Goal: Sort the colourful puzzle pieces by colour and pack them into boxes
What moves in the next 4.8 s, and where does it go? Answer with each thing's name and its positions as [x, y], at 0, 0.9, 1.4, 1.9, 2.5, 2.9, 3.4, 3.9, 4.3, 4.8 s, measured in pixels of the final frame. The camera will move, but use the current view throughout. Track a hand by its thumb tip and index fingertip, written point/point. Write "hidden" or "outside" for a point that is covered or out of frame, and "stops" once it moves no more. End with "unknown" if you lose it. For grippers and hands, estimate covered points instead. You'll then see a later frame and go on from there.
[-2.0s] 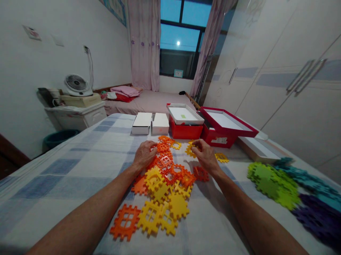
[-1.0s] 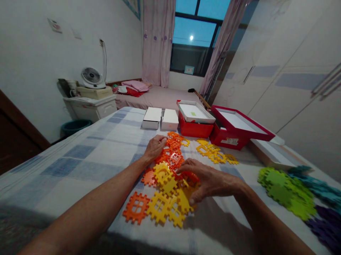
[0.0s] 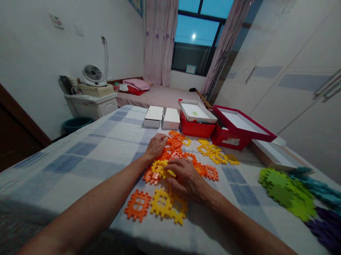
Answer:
yellow toothed puzzle piece: [169, 176] [179, 156] [206, 146] hidden hidden hidden hidden hidden hidden hidden
yellow open frame piece: [196, 176] [196, 176] [196, 176] [196, 176] [196, 176] [196, 176] [196, 176] [196, 176] [198, 173] [190, 188]
yellow open frame piece: [186, 142] [186, 142] [186, 142] [186, 142] [186, 142] [186, 142] [187, 142] [198, 143] stops
right hand: [169, 179]/[164, 170] [184, 152]/[180, 152] [204, 158]/[200, 150] [208, 164]/[204, 163] [199, 177]/[192, 172] [206, 158]/[205, 160] [189, 146]/[187, 147] [193, 172]/[192, 164] [197, 167]/[201, 172] [184, 196]/[185, 188]

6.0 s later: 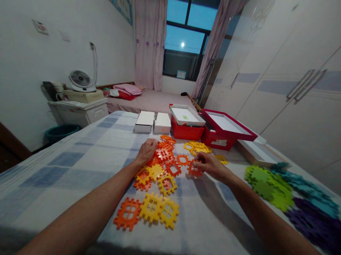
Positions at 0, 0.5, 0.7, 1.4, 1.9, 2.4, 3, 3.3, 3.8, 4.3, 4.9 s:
yellow arched window piece: [169, 212] [169, 212] [169, 212] [169, 212] [169, 212] [169, 212] [169, 212] [169, 212] [169, 212] [169, 212] [191, 187]
yellow arch frame piece: [167, 185] [167, 185] [167, 185] [169, 187] [159, 175] [158, 176] [207, 153] hidden hidden hidden hidden
solid yellow square piece: [156, 171] [156, 171] [156, 171] [156, 171] [156, 171] [156, 172] [206, 155] hidden hidden hidden hidden
yellow open frame piece: [143, 176] [143, 176] [143, 176] [143, 176] [143, 176] [143, 176] [143, 176] [143, 176] [156, 171] hidden hidden
orange square puzzle piece: [196, 169] [184, 159] [177, 146] hidden hidden hidden hidden hidden hidden hidden hidden
left hand: [157, 141]/[160, 145] [153, 138]/[158, 141] stops
right hand: [193, 163]/[195, 163] [184, 161]/[184, 155] [174, 145]/[176, 141] [170, 185]/[171, 179] [157, 178]/[156, 168] [160, 175]/[161, 169] [209, 147]/[207, 143] [163, 169]/[160, 164] [156, 176]/[156, 164] [189, 179]/[187, 167] [188, 192]/[186, 178]

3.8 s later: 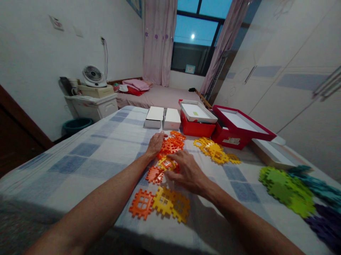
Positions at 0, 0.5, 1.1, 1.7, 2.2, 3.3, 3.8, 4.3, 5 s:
orange four-pane window piece: [142, 203] [142, 203] [142, 203] [142, 203] [142, 203] [143, 204] [174, 194] [174, 194] [175, 202]
yellow four-pane window piece: [164, 200] [164, 200] [164, 200] [165, 199] [216, 150] hidden hidden hidden hidden
yellow arched window piece: [180, 207] [180, 207] [202, 184] hidden hidden hidden hidden hidden hidden
pile of orange puzzle pieces: [173, 147] [173, 147] [173, 147] [173, 147] [173, 147] [173, 147] [183, 158] [182, 165] [184, 170]
left hand: [163, 131]/[168, 137] [164, 132]/[169, 138] [164, 132]/[169, 138] [165, 132]/[169, 138] [170, 133]/[174, 139] [160, 127]/[166, 134] [170, 137]/[172, 139] [186, 142]/[184, 142] [166, 217]/[182, 173]
right hand: [167, 170]/[167, 159] [201, 176]/[199, 163] [200, 188]/[198, 174] [159, 219]/[163, 196] [210, 150]/[213, 141] [145, 204]/[143, 184] [182, 178]/[179, 163] [190, 161]/[189, 152] [196, 186]/[196, 162]

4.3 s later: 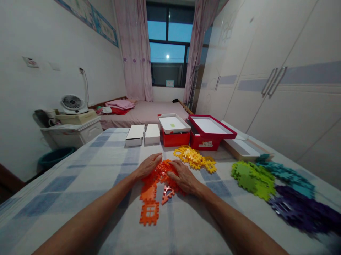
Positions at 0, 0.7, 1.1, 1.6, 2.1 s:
orange four-pane window piece: [150, 212] [155, 216] [160, 205] stops
pile of orange puzzle pieces: [162, 178] [163, 182] [167, 183] [166, 185] [166, 185]
left hand: [163, 155]/[164, 154] [148, 235]/[161, 185] [164, 186]/[166, 166] [160, 160]/[161, 155] [154, 155]/[157, 154]
right hand: [168, 172]/[167, 163] [174, 195]/[174, 171] [179, 183]/[179, 167] [206, 159]/[209, 151] [201, 163]/[205, 156]

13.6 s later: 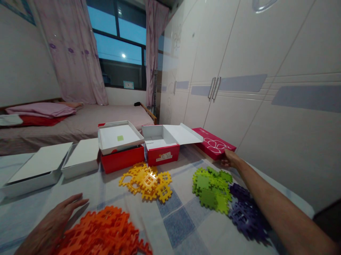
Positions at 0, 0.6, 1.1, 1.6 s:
pile of lime green puzzle pieces: [213, 189] [213, 189] [213, 189] [205, 177]
right hand: [222, 151]/[220, 152] [242, 165]/[242, 161] [213, 214]/[215, 183] [189, 180]/[189, 164]

